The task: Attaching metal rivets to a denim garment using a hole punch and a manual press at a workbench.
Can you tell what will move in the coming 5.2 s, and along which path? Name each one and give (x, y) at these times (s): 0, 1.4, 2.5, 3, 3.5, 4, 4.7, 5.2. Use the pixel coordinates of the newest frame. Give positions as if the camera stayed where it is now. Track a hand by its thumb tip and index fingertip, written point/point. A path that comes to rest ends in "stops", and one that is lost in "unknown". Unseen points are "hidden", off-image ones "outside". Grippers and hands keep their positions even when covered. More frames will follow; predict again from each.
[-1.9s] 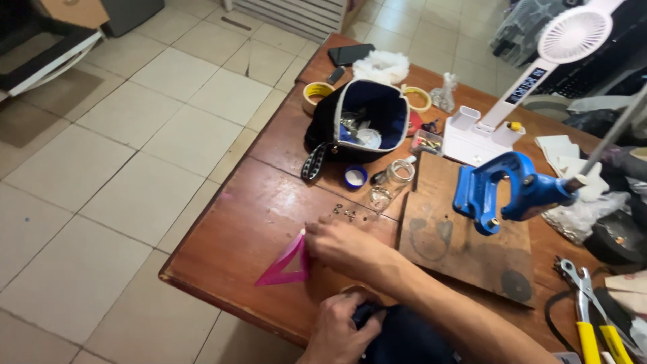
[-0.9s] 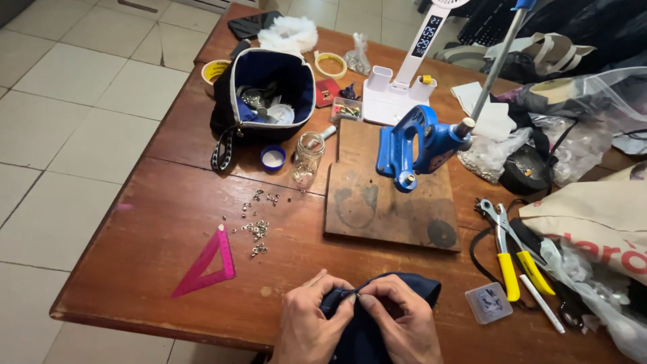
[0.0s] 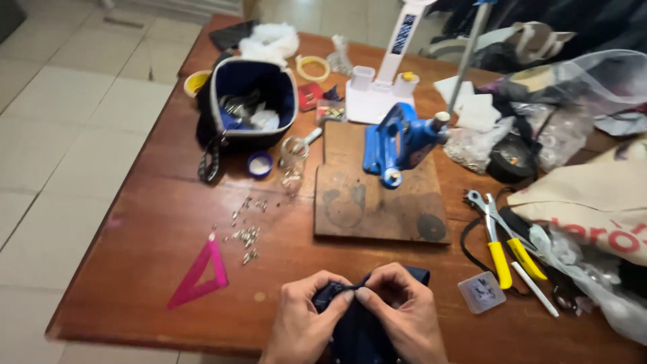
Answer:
dark blue denim garment: (362, 324) (410, 227) (404, 232) (408, 227) (408, 235) (355, 321) (342, 300) (337, 312)
blue-handled lever of the rivet press: (468, 53) (468, 53) (495, 142) (525, 36) (456, 68) stops
small metal rivet cap: (355, 288) (402, 168) hidden hidden hidden hidden hidden hidden
left hand: (352, 289)/(349, 281) (400, 173)/(399, 157) (396, 178)/(392, 167) (397, 179)/(392, 166) (399, 182)/(389, 172) (331, 301)/(330, 293) (315, 304)/(305, 287) (313, 295)/(308, 286)
right hand: (365, 291)/(371, 282) (404, 173)/(404, 182) (538, 171)/(512, 195) outside/(549, 0) (426, 192)/(417, 188) (358, 299)/(361, 292) (242, 260)/(227, 257) (315, 272)/(320, 267)

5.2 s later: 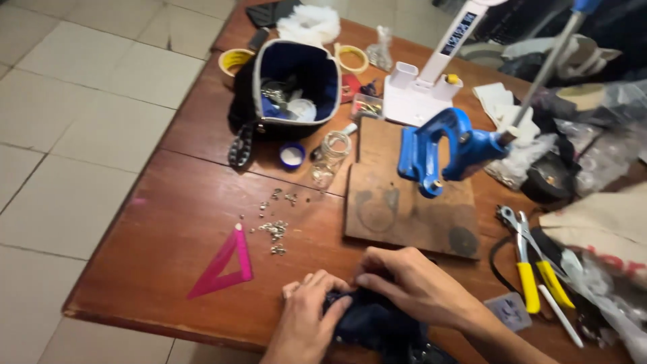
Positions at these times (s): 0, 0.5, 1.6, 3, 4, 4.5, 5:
dark blue denim garment: (376, 326) (415, 339) (424, 353) (387, 304) (381, 322) stops
small metal rivet post: (354, 281) (394, 294) (404, 308) (356, 293) (374, 292) hidden hidden
small metal rivet cap: hidden hidden hidden (257, 210) (378, 293) stops
left hand: (347, 303)/(342, 293) (388, 314)/(383, 304) (398, 315)/(390, 312) (350, 297)/(345, 291) (368, 294)/(363, 288) stops
right hand: (359, 282)/(363, 277) (400, 291)/(398, 287) (416, 317)/(405, 305) (271, 220)/(273, 217) (387, 301)/(387, 290) stops

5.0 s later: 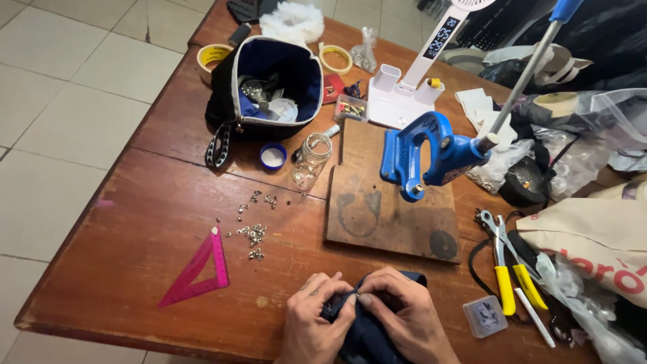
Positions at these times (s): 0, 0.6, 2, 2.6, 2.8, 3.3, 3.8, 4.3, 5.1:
dark blue denim garment: (364, 329) (367, 326) (388, 337) (390, 337) (395, 335) (414, 277) (409, 246) (412, 250) (416, 256)
blue-handled lever of the rivet press: (533, 63) (533, 63) (533, 63) (533, 63) (533, 63) (533, 63) (533, 63) (533, 63) (556, 59)
small metal rivet cap: (357, 294) (356, 292) (378, 307) (383, 293) (391, 288) (421, 220) (421, 188) (425, 188) hidden
left hand: (351, 298)/(348, 290) (350, 296)/(347, 289) (370, 311)/(368, 302) (378, 298)/(375, 294) (387, 294)/(385, 293) (417, 223)/(417, 225) (418, 186)/(414, 191) (424, 189)/(425, 177) (430, 197)/(425, 183)
right hand: (364, 301)/(365, 296) (363, 300)/(366, 293) (386, 314)/(390, 305) (389, 301)/(393, 293) (404, 293)/(403, 287) (439, 215)/(431, 227) (436, 188)/(430, 197) (432, 190)/(425, 195) outside

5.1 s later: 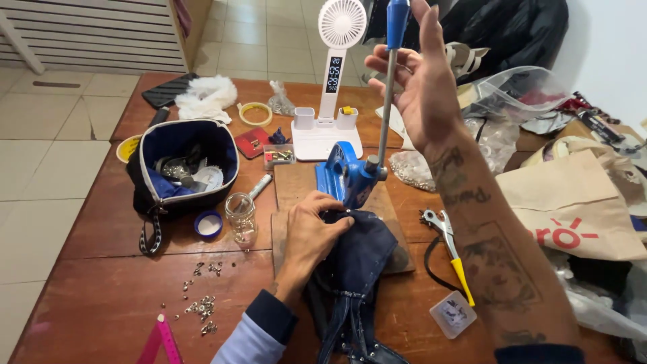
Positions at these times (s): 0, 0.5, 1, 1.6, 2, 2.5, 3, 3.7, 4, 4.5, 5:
dark blue denim garment: (352, 278) (349, 273) (355, 271) (352, 276) (329, 354) outside (294, 353) outside outside outside outside
blue-handled lever of the rivet press: (390, 81) (428, 183) (410, 238) (378, 96) stops
small metal rivet post: hidden hidden hidden hidden hidden hidden hidden (281, 301) (296, 309) (304, 326) (305, 326)
left hand: (350, 219)/(344, 206) (348, 220)/(341, 206) (348, 215)/(341, 204) (346, 232)/(336, 221) (315, 326)/(311, 316) (261, 352)/(256, 342) (268, 352)/(259, 340) (267, 324)/(265, 313) (291, 329)/(283, 322) (299, 338)/(290, 334) (300, 338)/(291, 333)
right hand: (432, 29)/(407, 19) (503, 187)/(470, 176) (437, 323)/(433, 303) (430, 55)/(425, 41) (336, 306)/(321, 279) (261, 324)/(255, 309) (187, 339)/(161, 337) (283, 302)/(287, 299) (300, 303)/(300, 305) (308, 322)/(308, 326) (313, 322)/(311, 324)

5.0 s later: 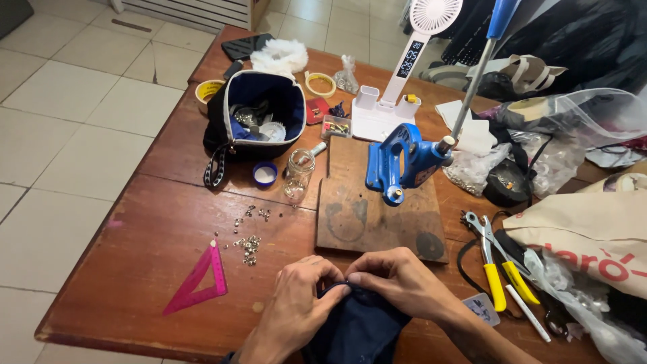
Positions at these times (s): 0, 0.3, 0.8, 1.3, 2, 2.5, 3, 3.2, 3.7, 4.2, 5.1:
dark blue denim garment: (359, 326) (360, 325) (355, 322) (353, 321) (331, 298) (331, 288) (329, 291) (330, 292) (326, 311) (336, 314) (341, 316)
small metal rivet post: (347, 280) (347, 281) (342, 277) (343, 272) (314, 268) (314, 278) (313, 278) (313, 280) (323, 279) (333, 278) (333, 279)
small metal rivet cap: (281, 214) (281, 214) (281, 214) (281, 214) (281, 214) (281, 214) (278, 212) (279, 214) (337, 281) (349, 285) (349, 288)
left hand: (344, 286)/(336, 281) (343, 287)/(335, 281) (337, 281)/(333, 279) (338, 276)/(333, 273) (312, 270)/(308, 268) (308, 279)/(302, 275) (309, 281)/(301, 277) (309, 283)/(301, 278) (318, 281)/(314, 276) (329, 281)/(326, 277) (330, 281)/(324, 275)
right hand: (355, 277)/(352, 280) (356, 287)/(348, 283) (350, 281)/(342, 278) (350, 280)/(343, 277) (319, 257)/(318, 257) (284, 210)/(283, 202) (274, 211)/(271, 205) (280, 215)/(277, 210) (334, 284)/(333, 277) (347, 280)/(346, 277) (350, 282)/(347, 281)

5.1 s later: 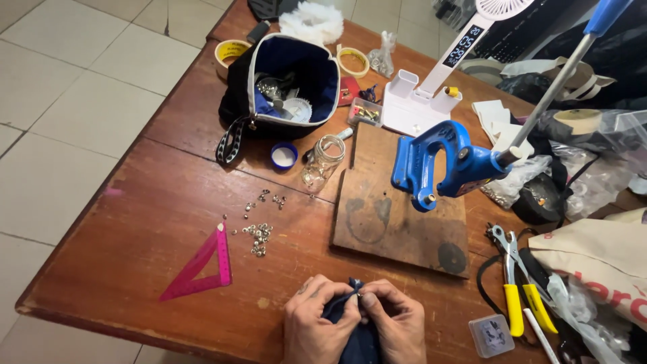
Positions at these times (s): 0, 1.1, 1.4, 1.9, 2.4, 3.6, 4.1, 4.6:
dark blue denim garment: (359, 334) (338, 319) (339, 319) (340, 325) (345, 332) (340, 331) (339, 326) (343, 330)
small metal rivet post: (358, 295) (325, 299) (324, 298) (325, 297) (332, 297) (338, 292) stops
small metal rivet cap: (361, 295) (301, 215) stops
small metal rivet cap: hidden (302, 199) (298, 198) (363, 224) (365, 286) (341, 293) stops
left hand: (354, 297)/(349, 290) (319, 300)/(311, 295) (318, 299)/(311, 295) (320, 299)/(314, 294) (327, 297)/(321, 292) (334, 296)/(329, 287) (331, 289)/(326, 280) (334, 297)/(331, 285)
right hand: (368, 294)/(365, 292) (319, 202)/(318, 196) (303, 202)/(303, 193) (367, 232)/(365, 224) (377, 290)/(373, 280) (346, 299)/(349, 294) stops

